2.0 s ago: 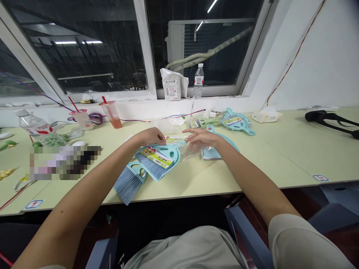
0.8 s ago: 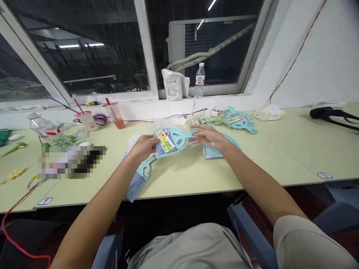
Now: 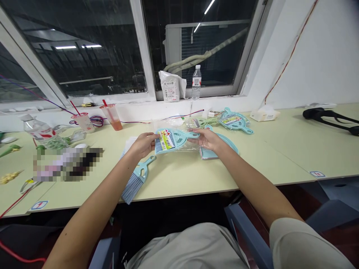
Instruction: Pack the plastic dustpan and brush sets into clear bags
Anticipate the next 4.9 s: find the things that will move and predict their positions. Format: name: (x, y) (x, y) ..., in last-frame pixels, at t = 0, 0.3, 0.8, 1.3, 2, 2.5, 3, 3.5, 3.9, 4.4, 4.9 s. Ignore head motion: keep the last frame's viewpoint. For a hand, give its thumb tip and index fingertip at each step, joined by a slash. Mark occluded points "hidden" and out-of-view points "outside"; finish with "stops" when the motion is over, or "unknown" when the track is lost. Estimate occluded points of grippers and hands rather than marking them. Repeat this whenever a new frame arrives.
teal dustpan and brush set in labeled clear bag: (174, 140) (174, 140) (175, 137) (176, 138) (179, 132) (180, 125) (178, 125) (178, 145) (176, 146) (177, 149) (177, 152)
left hand: (161, 136)/(160, 132) (159, 136)/(161, 133) (159, 137)/(163, 134) (159, 137)/(163, 134) (154, 130)/(154, 128) (157, 129)/(157, 129) (164, 126)/(160, 122) (167, 131)/(163, 131) (163, 130)/(161, 134) (165, 137)/(161, 136) (168, 140)/(166, 136)
right hand: (193, 132)/(191, 128) (191, 134)/(187, 130) (193, 127)/(189, 129) (192, 126)/(193, 133) (195, 126)/(201, 130) (196, 122)/(202, 127) (192, 130)/(196, 133) (191, 133)/(189, 127) (190, 130)/(190, 132) (189, 138)/(188, 134) (181, 142)/(176, 141)

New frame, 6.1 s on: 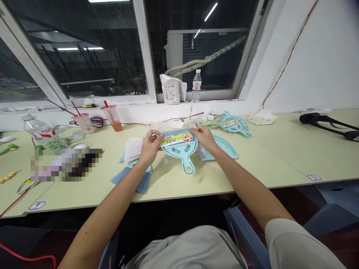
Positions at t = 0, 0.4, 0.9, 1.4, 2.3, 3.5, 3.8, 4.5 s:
teal dustpan and brush set in labeled clear bag: (181, 145) (172, 133) (174, 131) (182, 130) (197, 122) stops
teal brush with blue bristles: (141, 177) (141, 177) (141, 177) (141, 177) (141, 177) (141, 177) (151, 172) (170, 163)
left hand: (164, 135)/(160, 135) (154, 129)/(151, 133) (162, 133)/(159, 135) (162, 140)/(160, 128) (165, 145)/(170, 145) (144, 152)/(146, 155) unknown
right hand: (190, 128)/(200, 134) (184, 135)/(188, 136) (186, 140)/(187, 135) (198, 134)/(196, 130) (208, 121)/(208, 117) (186, 138)/(183, 140) (175, 155)/(168, 153) (185, 156)/(177, 156)

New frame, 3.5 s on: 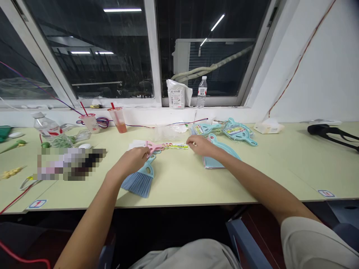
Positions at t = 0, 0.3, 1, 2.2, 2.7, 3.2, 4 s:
teal brush with blue bristles: (141, 177) (153, 174) (174, 169) (169, 169) (168, 153) (171, 156) (176, 159)
teal dustpan: (221, 155) (221, 155) (221, 155) (208, 163) (197, 167) (194, 150) (178, 168)
pink dustpan: hidden hidden hidden (209, 168) (198, 172) stops
right hand: (190, 143)/(187, 145) (178, 160)/(171, 158) (188, 162)/(180, 161) (208, 153)/(209, 150) (198, 153)/(208, 151) (197, 136)/(203, 140) (179, 145)/(185, 149)

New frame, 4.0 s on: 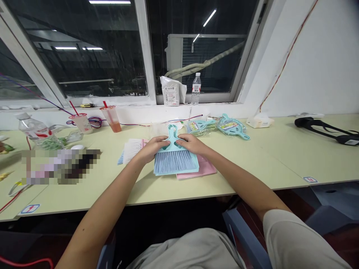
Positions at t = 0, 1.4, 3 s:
teal brush with blue bristles: (173, 155) (187, 135) (189, 134)
teal dustpan: (176, 160) (186, 138) (188, 136)
left hand: (173, 142)/(174, 141) (159, 144)/(158, 140) unknown
right hand: (175, 141)/(181, 145) (193, 128)/(194, 130) (196, 129)/(196, 129)

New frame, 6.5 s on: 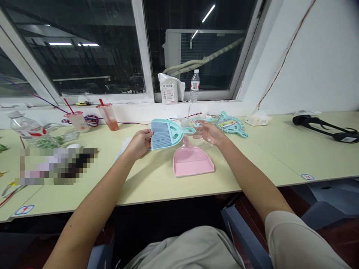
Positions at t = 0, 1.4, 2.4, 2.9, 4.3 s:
teal brush with blue bristles: (168, 134) (176, 133) (171, 144) (175, 141) (178, 136)
teal dustpan: (168, 134) (176, 133) (171, 145) (175, 142) (178, 136)
clear plastic bag: (199, 133) (177, 135) (170, 145) (172, 142) (176, 138)
left hand: (156, 134)/(155, 133) (159, 133)/(153, 130) (159, 131)/(153, 132) (159, 129)/(156, 135) (169, 138)/(164, 144)
right hand: (199, 122)/(197, 121) (195, 123)/(201, 132) (188, 129)/(191, 136) (192, 126)/(196, 132) (195, 124)/(199, 130)

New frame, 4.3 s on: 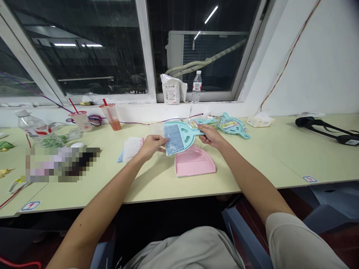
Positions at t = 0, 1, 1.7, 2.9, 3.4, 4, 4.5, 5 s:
teal brush with blue bristles: (180, 137) (192, 125) (192, 125) (186, 131) (185, 132) (184, 134) (184, 134) (180, 135)
teal dustpan: (180, 137) (192, 125) (192, 125) (186, 131) (185, 132) (184, 134) (184, 134) (180, 135)
clear plastic bag: (178, 138) (188, 126) (189, 126) (184, 133) (183, 133) (182, 136) (182, 135) (178, 137)
yellow printed label card: hidden (178, 141) (175, 141) (166, 135) (166, 136) (165, 136) (166, 137) (161, 138)
left hand: (171, 138)/(166, 144) (172, 143)/(173, 143) (171, 136)/(173, 138) (165, 137)/(167, 134) (166, 138)/(168, 135) (165, 136)/(167, 133) (165, 135)/(164, 134) (165, 137)/(158, 128)
right hand: (196, 124)/(201, 130) (210, 119)/(213, 127) (210, 118)/(213, 127) (203, 123)/(207, 128) (202, 123)/(206, 129) (200, 125)/(204, 130) (200, 125)/(204, 130) (196, 125)/(200, 132)

